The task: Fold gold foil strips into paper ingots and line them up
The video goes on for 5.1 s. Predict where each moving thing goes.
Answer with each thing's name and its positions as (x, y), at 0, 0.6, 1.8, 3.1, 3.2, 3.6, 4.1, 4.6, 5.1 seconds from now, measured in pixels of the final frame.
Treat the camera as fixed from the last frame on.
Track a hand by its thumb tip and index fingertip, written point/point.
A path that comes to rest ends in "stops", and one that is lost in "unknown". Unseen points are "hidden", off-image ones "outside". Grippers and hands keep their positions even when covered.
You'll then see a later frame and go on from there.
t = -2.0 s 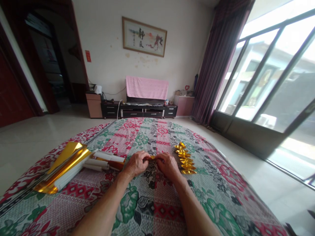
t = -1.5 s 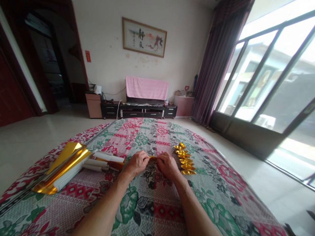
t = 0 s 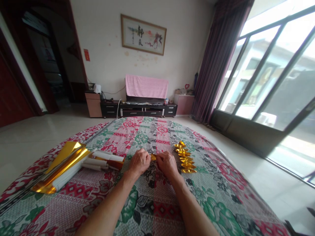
left hand: (148, 155)/(148, 159) (149, 156)/(149, 157) (149, 154)/(151, 155) stops

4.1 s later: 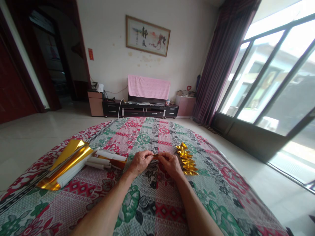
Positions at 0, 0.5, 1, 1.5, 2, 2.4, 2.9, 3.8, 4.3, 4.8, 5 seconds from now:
right hand: (160, 156)/(158, 158) (160, 155)/(159, 155) (161, 155)/(159, 154) (161, 155)/(158, 157) (157, 157)/(156, 158) (156, 157)/(156, 157) (158, 155)/(154, 152) (157, 156)/(155, 157) (157, 156)/(156, 159) (157, 157)/(155, 157) (157, 156)/(154, 156)

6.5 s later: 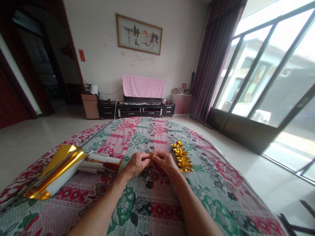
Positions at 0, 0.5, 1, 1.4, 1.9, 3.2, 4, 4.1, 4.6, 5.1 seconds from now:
left hand: (151, 160)/(153, 161) (150, 159)/(153, 160) (149, 158)/(154, 158) (150, 159)/(154, 155) (151, 158)/(154, 154) (147, 152)/(150, 150) (147, 153)/(147, 152) (147, 153)/(148, 153) (147, 152)/(149, 153) (146, 150)/(149, 153)
right hand: (152, 157)/(152, 159) (152, 157)/(150, 159) (152, 157)/(151, 159) (152, 157)/(151, 159) (152, 156)/(151, 159) (152, 156)/(153, 160) (155, 152)/(156, 147) (155, 152)/(156, 148) (154, 153)/(151, 152) (155, 153)/(153, 156)

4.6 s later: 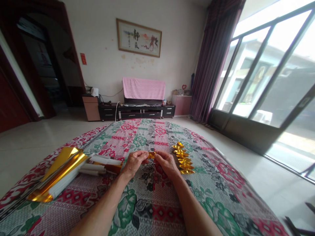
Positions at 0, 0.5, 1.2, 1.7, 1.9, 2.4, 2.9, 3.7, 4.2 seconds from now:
right hand: (155, 155)/(152, 154) (156, 154)/(153, 158) (154, 154)/(154, 160) (155, 154)/(156, 161) (155, 153)/(154, 158) (154, 158)/(151, 155) (153, 156)/(151, 157) (154, 156)/(151, 153) (153, 157)/(151, 158)

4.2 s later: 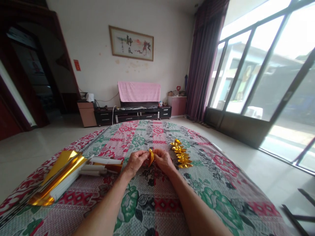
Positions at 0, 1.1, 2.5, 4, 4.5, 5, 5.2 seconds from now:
small folded gold foil strip: (151, 157) (150, 157) (150, 156) (144, 149) (145, 150) (148, 152) (148, 152)
left hand: (150, 153)/(151, 155) (149, 154)/(151, 156) (149, 153)/(152, 154) (144, 148)/(144, 148) (146, 151)/(145, 149) (146, 153)/(147, 150) (147, 154)/(148, 150)

